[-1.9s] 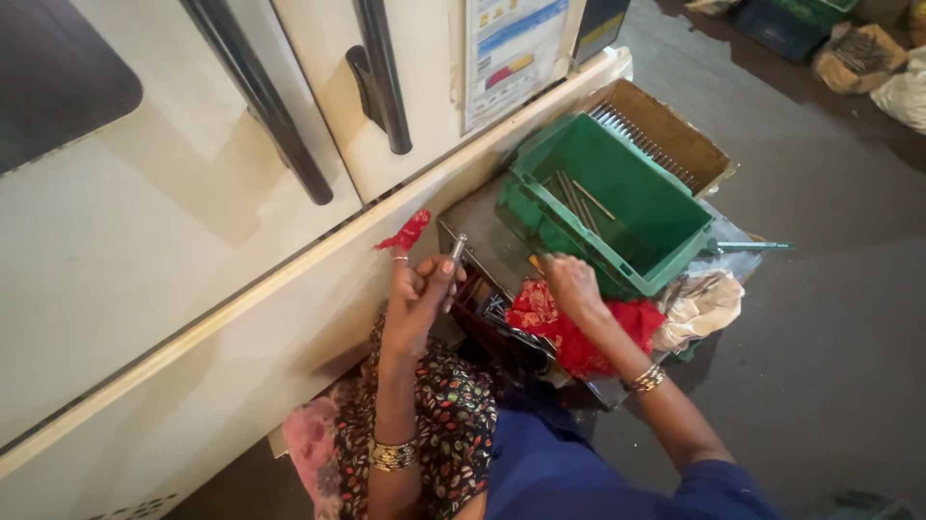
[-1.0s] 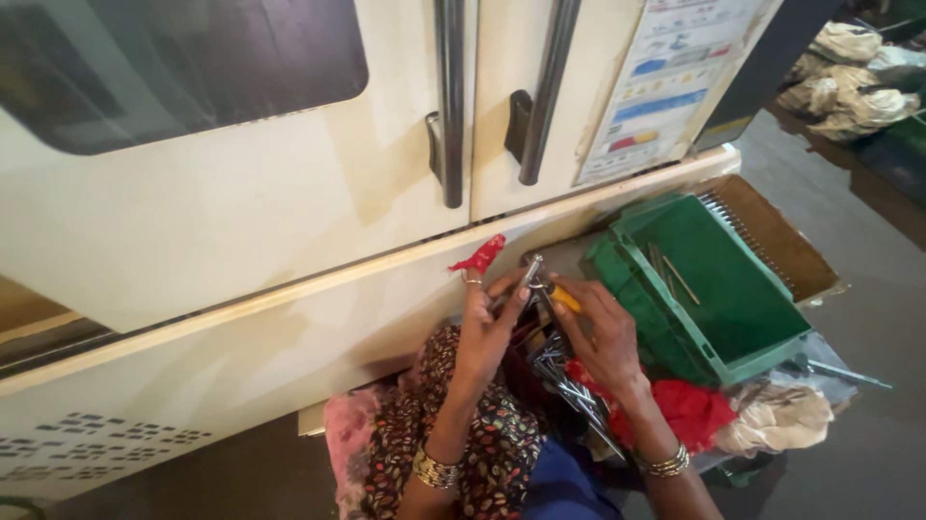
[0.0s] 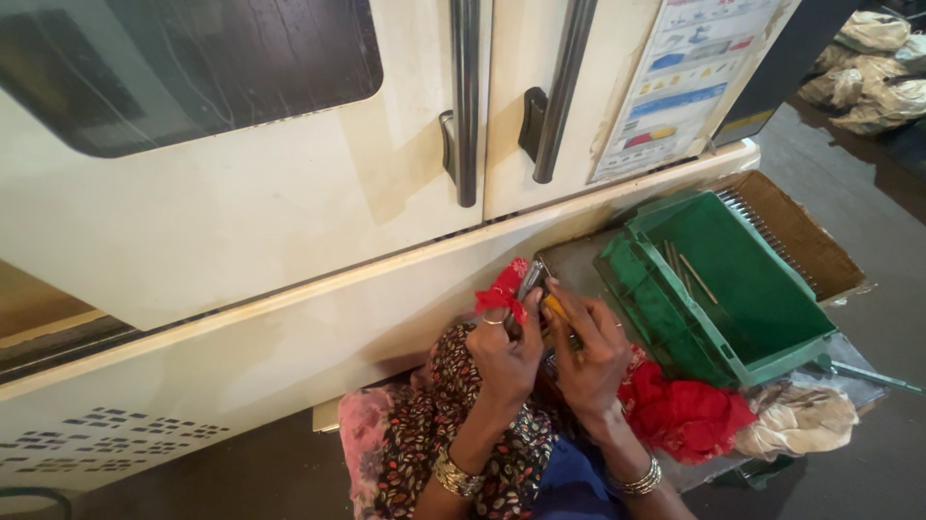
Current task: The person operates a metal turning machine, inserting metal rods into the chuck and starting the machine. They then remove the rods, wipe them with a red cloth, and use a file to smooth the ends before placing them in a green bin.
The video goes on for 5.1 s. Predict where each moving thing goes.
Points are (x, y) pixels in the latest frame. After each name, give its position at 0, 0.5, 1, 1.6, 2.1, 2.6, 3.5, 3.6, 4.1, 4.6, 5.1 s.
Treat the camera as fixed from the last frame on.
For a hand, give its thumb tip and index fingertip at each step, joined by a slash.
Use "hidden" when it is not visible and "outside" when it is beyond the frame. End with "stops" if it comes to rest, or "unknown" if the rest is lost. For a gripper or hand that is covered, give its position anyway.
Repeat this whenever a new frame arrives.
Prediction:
machined steel rod: (525, 289) (522, 290) (525, 291) (526, 291) (531, 288) (527, 300) (557, 297) (544, 290) (536, 293) (531, 301) (529, 302)
yellow-handled deburring tool: (557, 308) (570, 304) (565, 308) (576, 307) (566, 314) (590, 302) (593, 306) (593, 298) (565, 306) (560, 315) (576, 306)
left hand: (535, 297)/(526, 310) (538, 291)/(507, 275) (538, 291)/(514, 279) (536, 294)/(501, 277) (538, 299)/(519, 292) (545, 298)/(518, 296) (553, 318)/(550, 304) (545, 304)/(555, 320) (530, 312)/(517, 278) (544, 313)/(530, 311) (513, 304)/(524, 303)
right hand: (553, 312)/(556, 280) (557, 305)/(560, 275) (554, 308)/(557, 280) (558, 307)/(561, 277) (556, 313)/(558, 282) (574, 300)/(582, 275) (563, 302)/(549, 298) (569, 299)/(559, 277) (558, 313)/(555, 283) (553, 319)/(550, 294) (559, 306)/(547, 290)

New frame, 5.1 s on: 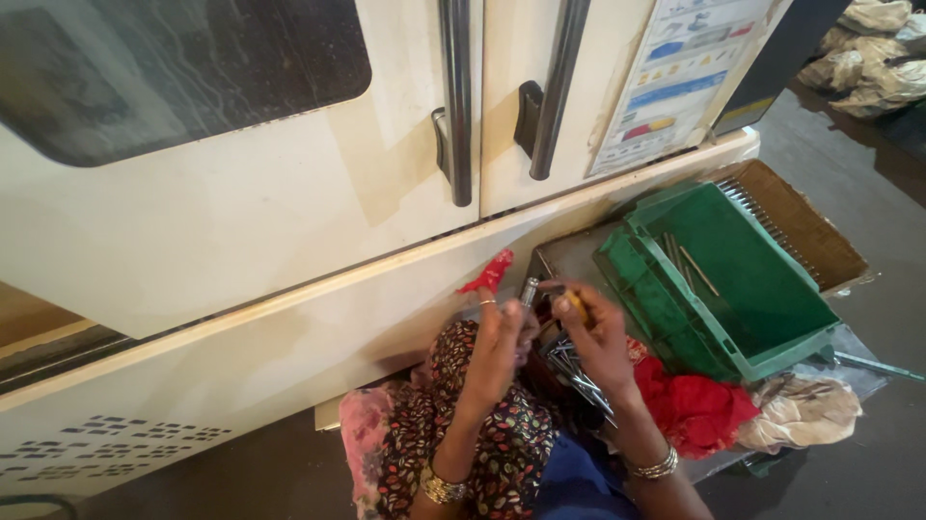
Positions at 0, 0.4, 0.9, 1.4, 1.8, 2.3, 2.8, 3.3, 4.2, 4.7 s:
yellow-handled deburring tool: (574, 302) (564, 310) (568, 319) (559, 315) (566, 309) (572, 307) (581, 299) (567, 313) (555, 323) (554, 319)
left hand: (510, 302)/(522, 299) (486, 302)/(533, 326) (538, 308)/(521, 303) (533, 305)/(515, 293) (523, 302)/(503, 294) (508, 316)/(519, 294) (517, 305)/(527, 321) (527, 313)/(515, 300) (527, 311)/(513, 317) (517, 307)/(499, 304)
right hand: (557, 302)/(545, 286) (552, 310)/(546, 291) (550, 314)/(553, 293) (547, 315)/(549, 292) (548, 306)/(543, 287) (533, 311)/(525, 302) (575, 282)/(565, 261) (547, 309)/(545, 289) (536, 313)/(539, 292) (535, 314)/(533, 292)

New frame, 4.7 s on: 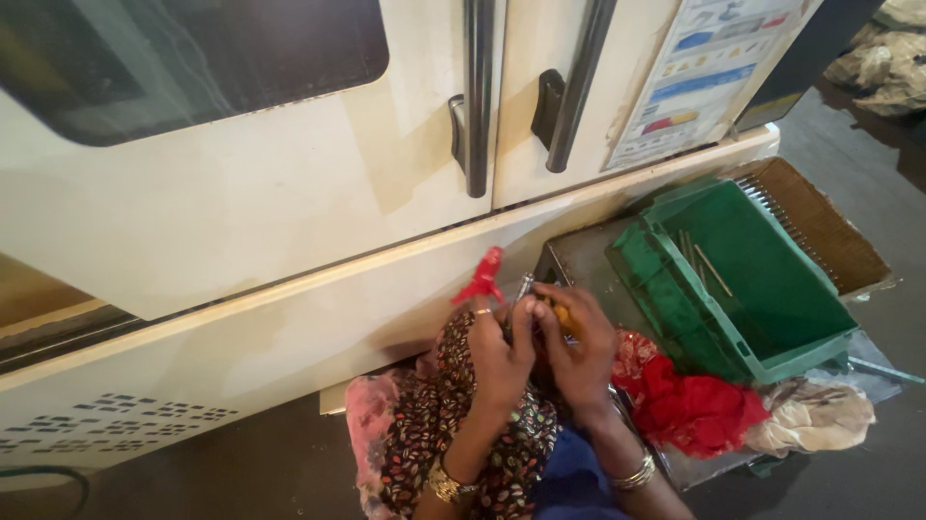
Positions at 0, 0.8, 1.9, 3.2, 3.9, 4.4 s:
machined steel rod: (522, 293) (540, 318) (560, 299) (696, 248) (590, 275) (585, 278)
yellow-handled deburring tool: (564, 318) (613, 298) hidden (635, 258) stops
left hand: (527, 304)/(509, 300) (506, 294)/(534, 335) (564, 287)/(577, 279) (504, 258)/(477, 223) (585, 275)/(595, 253) (578, 279)/(584, 258)
right hand: (545, 311)/(544, 289) (587, 272)/(576, 271) (580, 279)/(571, 249) (631, 249)/(619, 230) (581, 263)/(575, 242) (575, 268)/(556, 239)

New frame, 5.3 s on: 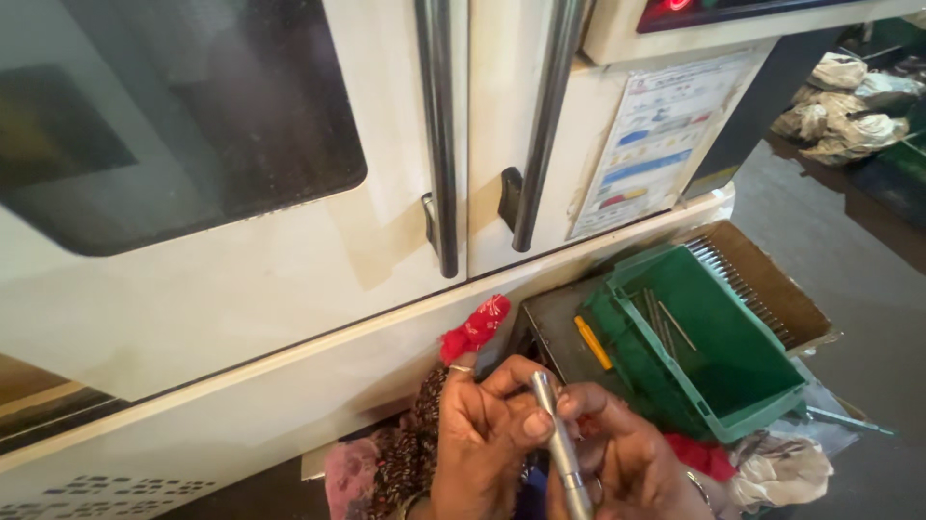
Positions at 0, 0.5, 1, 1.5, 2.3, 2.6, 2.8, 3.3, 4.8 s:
machined steel rod: (560, 445) (558, 366) (595, 398) (588, 398) (544, 356) (550, 380) (567, 432) (577, 452) (576, 376)
left hand: (545, 415)/(515, 340) (534, 324)/(495, 284) (588, 406)/(597, 385) (581, 409)/(583, 385) (546, 352)/(531, 328) (527, 325)/(513, 300) (539, 367)/(540, 366) (561, 422)/(554, 403) (573, 383)/(571, 361)
right hand: (597, 495)/(564, 406) (575, 380)/(556, 314) (564, 378)/(568, 354) (561, 375)/(562, 352) (548, 383)/(535, 362) (564, 388)/(528, 370) (595, 451)/(539, 419) (613, 508)/(563, 475) (550, 369)/(545, 345)

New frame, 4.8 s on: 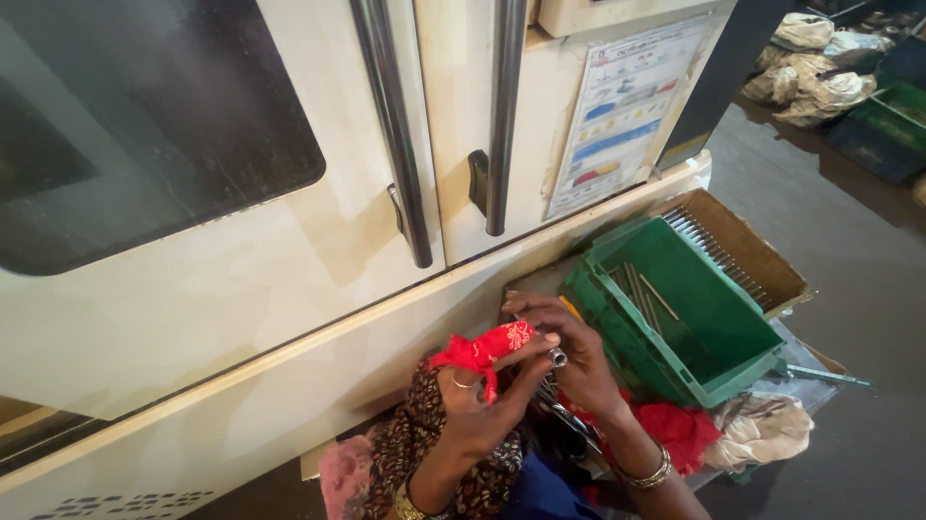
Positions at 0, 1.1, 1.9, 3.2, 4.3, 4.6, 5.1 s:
machined steel rod: (553, 354) (540, 338) hidden hidden hidden hidden hidden
cream sliding machine door with window: (268, 222) (268, 222) (268, 222) hidden (294, 216) (294, 211) (264, 217)
left hand: (549, 361)/(545, 339) (431, 309)/(373, 287) (472, 271)/(417, 246) (421, 172)/(412, 178) (411, 153)/(365, 151) (419, 151)/(352, 136) (416, 156)/(373, 142)
right hand: (529, 349)/(522, 325) (549, 340)/(544, 338) (660, 268)/(660, 267) (702, 279)/(714, 277) (743, 239)/(753, 237) (607, 317)/(632, 301) (612, 309)/(634, 310)

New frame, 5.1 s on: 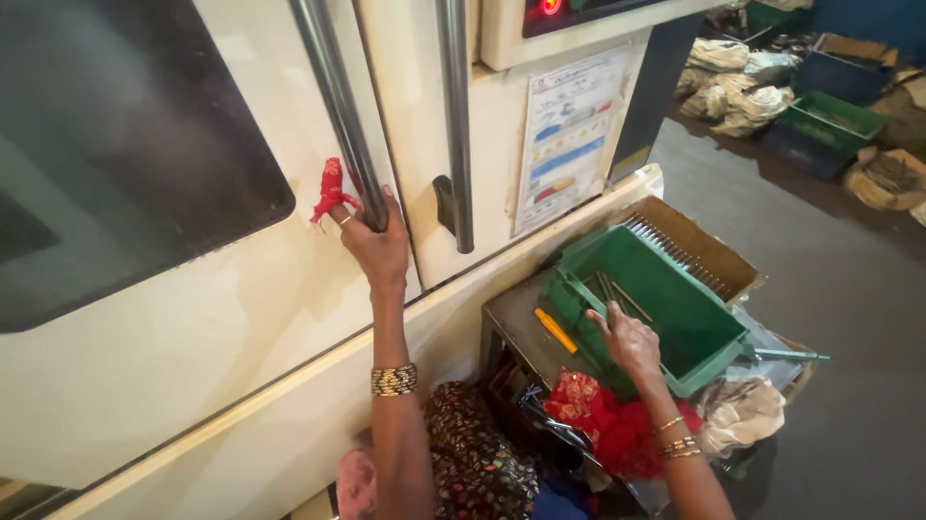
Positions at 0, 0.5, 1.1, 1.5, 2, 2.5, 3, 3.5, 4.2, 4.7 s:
cream sliding machine door with window: (246, 263) (185, 293) outside outside outside outside outside outside outside outside
machined steel rod: hidden hidden hidden hidden (127, 151) (140, 150) (149, 154) (168, 139) stops
left hand: (386, 191)/(344, 183) (319, 217)/(283, 220) (112, 218)/(20, 231) (9, 277)/outside outside outside outside outside outside outside
right hand: (590, 315)/(611, 314) (595, 317)/(615, 314) (450, 336)/(446, 315) (281, 284)/(272, 275) (186, 193)/(185, 199) (138, 146)/(154, 154) (137, 136)/(145, 138) (145, 129)/(159, 132) (166, 129)/(174, 135) (164, 129)/(174, 138)

